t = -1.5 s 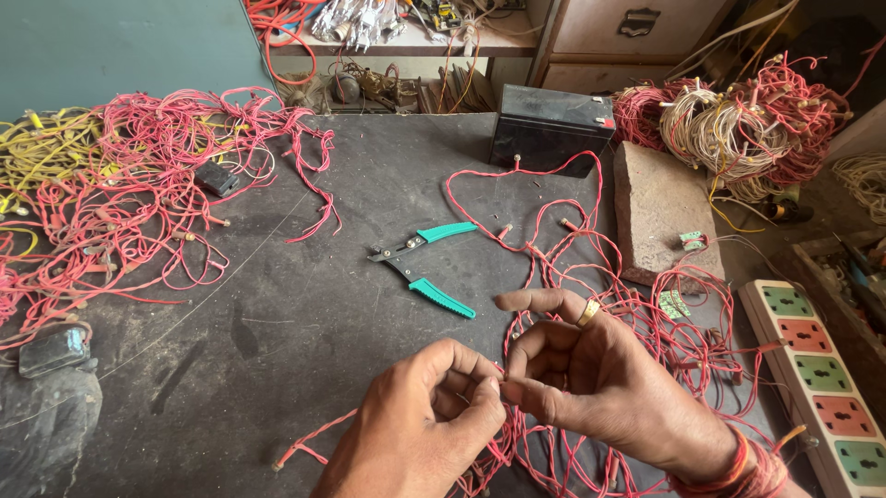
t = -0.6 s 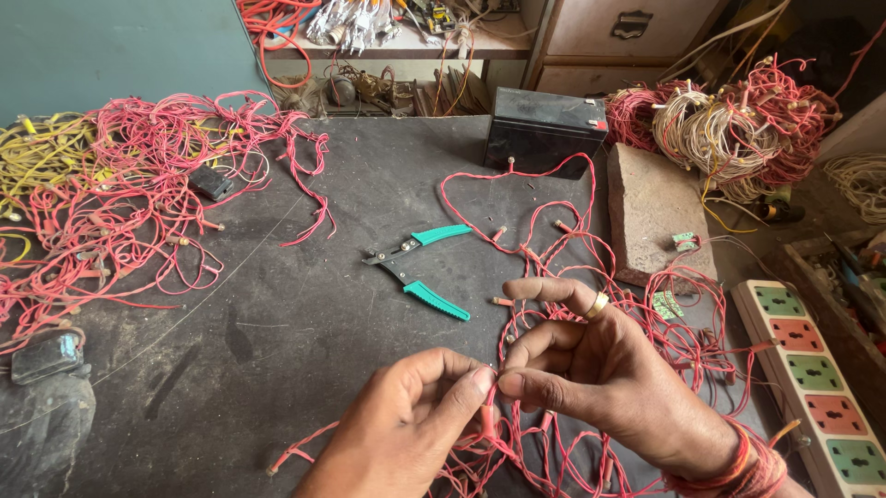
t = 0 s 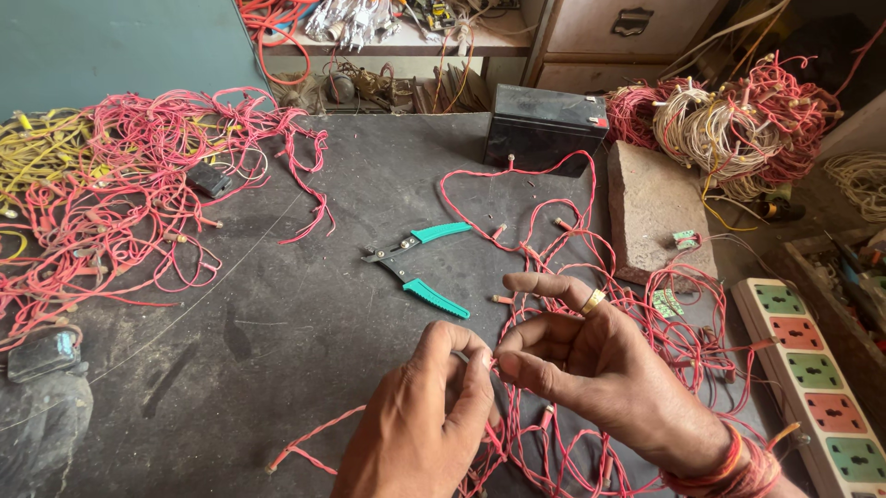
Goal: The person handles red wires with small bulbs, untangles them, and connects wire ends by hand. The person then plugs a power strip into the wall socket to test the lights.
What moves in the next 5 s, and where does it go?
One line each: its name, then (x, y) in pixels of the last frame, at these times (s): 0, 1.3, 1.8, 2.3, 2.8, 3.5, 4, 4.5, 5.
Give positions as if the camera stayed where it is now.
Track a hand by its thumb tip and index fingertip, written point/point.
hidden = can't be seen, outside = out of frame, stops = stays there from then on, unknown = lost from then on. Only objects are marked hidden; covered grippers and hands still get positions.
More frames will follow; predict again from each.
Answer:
left hand: (486, 356)/(474, 349) (486, 385)/(485, 365) (496, 381)/(487, 372) (494, 386)/(488, 375) (503, 396)/(503, 380) (493, 398)/(495, 387) (486, 382)/(488, 372) (493, 379)/(489, 374) (496, 391)/(499, 379)
right hand: (520, 371)/(505, 287) (528, 385)/(508, 289) (529, 395)/(507, 291) (527, 402)/(500, 294) (538, 411)/(502, 301) (527, 400)/(496, 290) (536, 383)/(510, 288) (534, 386)/(511, 279) (531, 376)/(509, 288)

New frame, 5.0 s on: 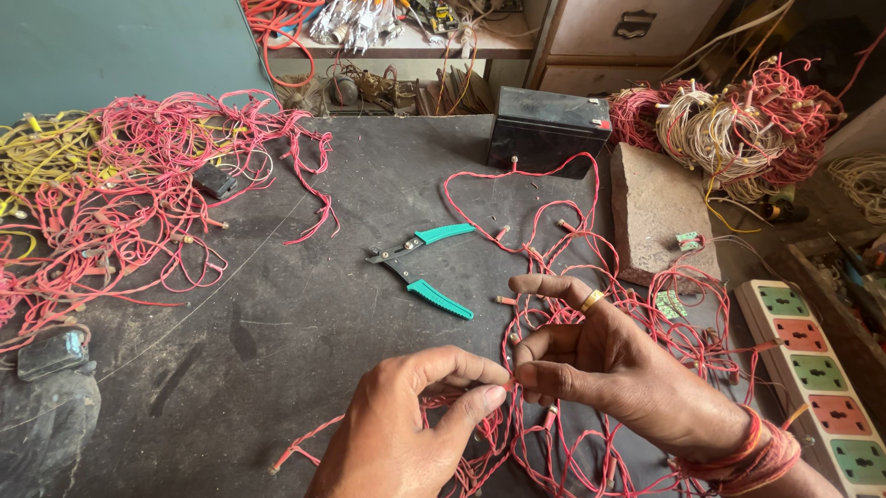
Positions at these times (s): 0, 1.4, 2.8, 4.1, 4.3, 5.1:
red wire string with small bulbs: (509, 415) (512, 410) (512, 392) (512, 388) (512, 388) (463, 394)
left hand: (500, 391)/(502, 379) (492, 377)/(496, 366) (500, 382)/(493, 364) (500, 366)/(501, 349) (497, 365)/(496, 348) (371, 330)/(381, 317)
right hand: (535, 376)/(513, 288) (532, 384)/(525, 286) (542, 345)/(530, 265) (534, 337)/(519, 279) (538, 338)/(519, 282) (535, 321)/(515, 309)

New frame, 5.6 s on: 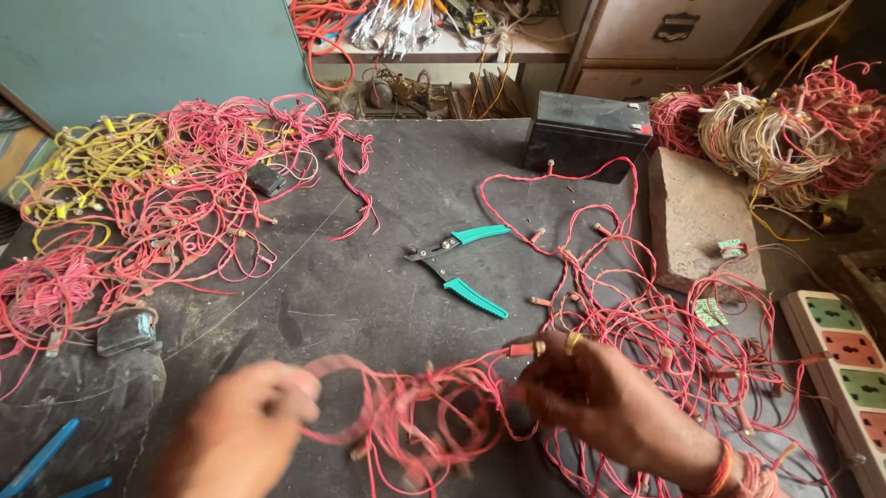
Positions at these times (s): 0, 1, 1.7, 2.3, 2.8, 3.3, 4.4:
red wire string with small bulbs: (464, 387) (314, 345) (343, 340) (448, 342) (493, 359) (507, 330) (464, 360)
left hand: (299, 383)/(302, 385) outside (67, 314)/(171, 256) (178, 334)/(223, 322) (436, 380)/(409, 362) (105, 307)/(174, 316) (402, 323)/(406, 391)
right hand: (528, 395)/(512, 360) (522, 402)/(513, 365) (482, 429)/(467, 381) (652, 285)/(633, 296) (615, 331)/(609, 342) (602, 329)/(611, 326) (497, 381)/(500, 352)

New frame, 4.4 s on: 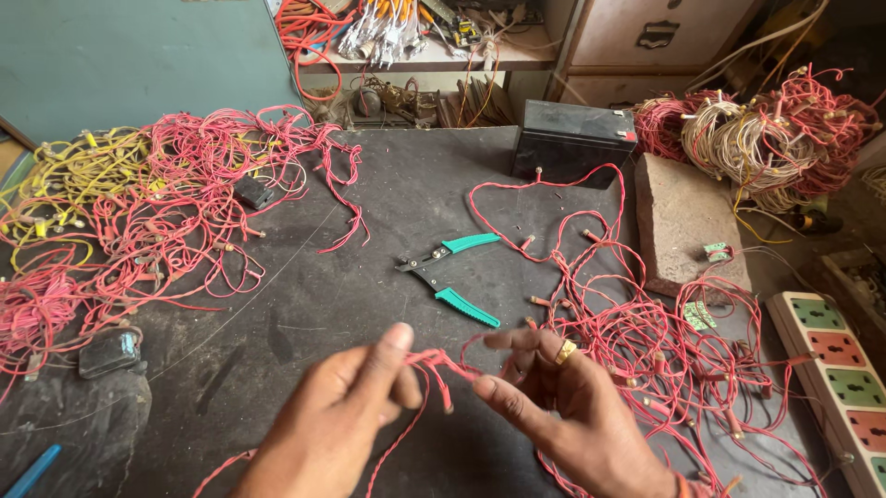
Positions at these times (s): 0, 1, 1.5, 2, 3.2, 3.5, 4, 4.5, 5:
red wire string with small bulbs: (457, 371) (504, 363) (483, 361) (499, 344) (511, 355) (501, 338) (475, 372) (503, 352) (504, 343)
left hand: (394, 335)/(399, 404) (520, 413)/(496, 444) (524, 462)/(489, 454) (461, 330)/(481, 365) outside (479, 471)/(445, 452) (435, 346)/(422, 316) (477, 352)/(484, 332) (474, 349)/(477, 318)
right hand: (491, 390)/(493, 361) (533, 343)/(525, 358) (506, 376)/(492, 386) (515, 405)/(521, 371) (554, 320)/(547, 302) (538, 344)/(528, 325) (492, 394)/(486, 371) (501, 367)/(484, 357) (528, 342)/(504, 338)

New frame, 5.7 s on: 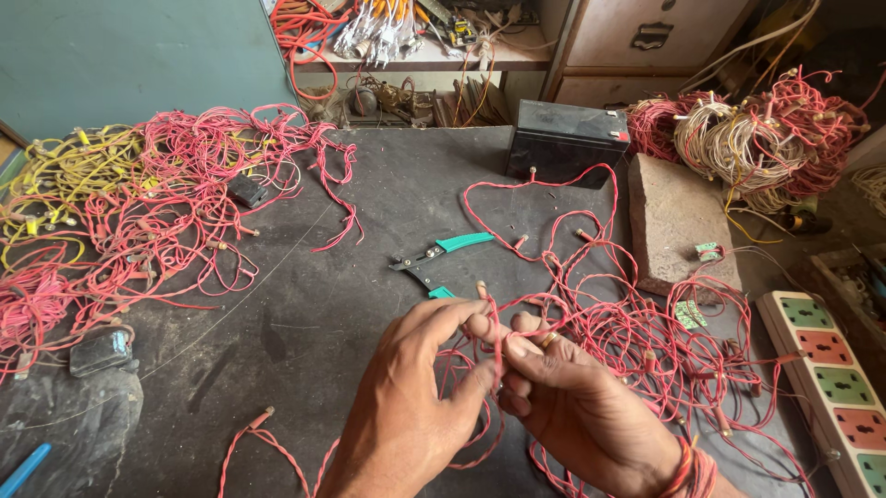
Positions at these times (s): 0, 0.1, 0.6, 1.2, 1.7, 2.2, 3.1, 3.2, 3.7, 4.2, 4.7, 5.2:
red wire string with small bulbs: (501, 339) (504, 339) (508, 347) (392, 378) (367, 352) (432, 360) (472, 363) (474, 363) (470, 367) (467, 376) (469, 378) (469, 363)
left hand: (490, 366)/(481, 321) (478, 371)/(478, 340) (477, 356)/(466, 347) (91, 310)/(81, 288) (143, 327)/(148, 306) (321, 350)/(346, 338) (202, 313)/(239, 312) (202, 307)/(243, 315) (269, 335)/(275, 354) (229, 326)/(248, 339) (250, 325)/(281, 327) (147, 317)/(172, 309)
right hand: (520, 340)/(514, 334) (525, 342)/(517, 333) (508, 363)/(518, 314) (612, 280)/(599, 266) (757, 243)/(774, 212) (452, 449)/(452, 338) (523, 362)/(510, 363) (522, 357)/(509, 357) (517, 369)/(499, 363) (548, 373)/(503, 364) (538, 344)/(511, 356) (497, 387)/(484, 354)

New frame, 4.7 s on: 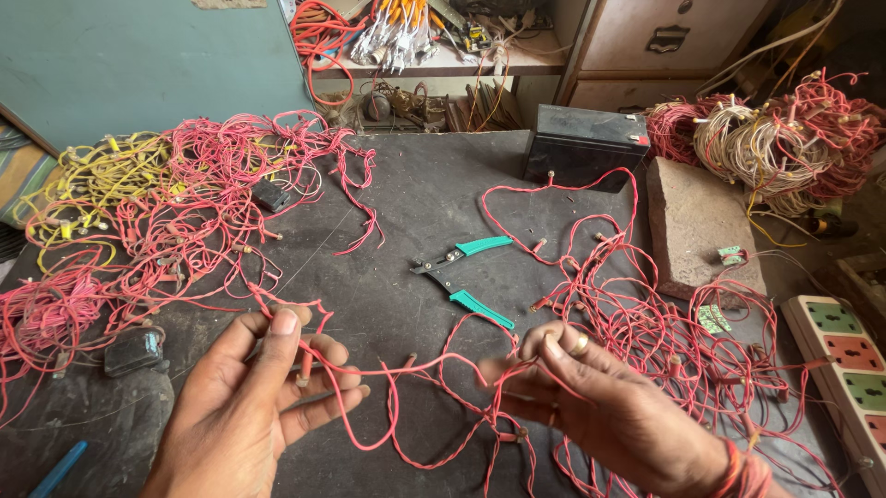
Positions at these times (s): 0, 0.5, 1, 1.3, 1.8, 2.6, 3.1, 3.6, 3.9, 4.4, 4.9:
red wire string with small bulbs: (491, 380) (493, 366) (500, 369) (496, 369) (540, 315) (495, 374) (497, 389) (494, 368) (492, 344) (502, 334) (505, 339)
left hand: (277, 326)/(306, 329) (181, 318)/(204, 311) (178, 318)/(195, 321) (150, 320)/(168, 327) (206, 321)/(219, 322) (381, 422)/(340, 424) (404, 405)/(359, 375) (446, 402)/(412, 356) (459, 384)/(438, 388) (437, 345)/(443, 351) outside/(623, 494)
right hand: (560, 347)/(533, 359) (520, 390)/(506, 357) (556, 375)/(532, 383) (575, 356)/(532, 349) (612, 318)/(607, 295) (521, 380)/(524, 358) (525, 392)/(523, 370) (529, 382)/(519, 359) (536, 368)/(524, 350) (536, 357)/(525, 330) (544, 359)/(525, 334)

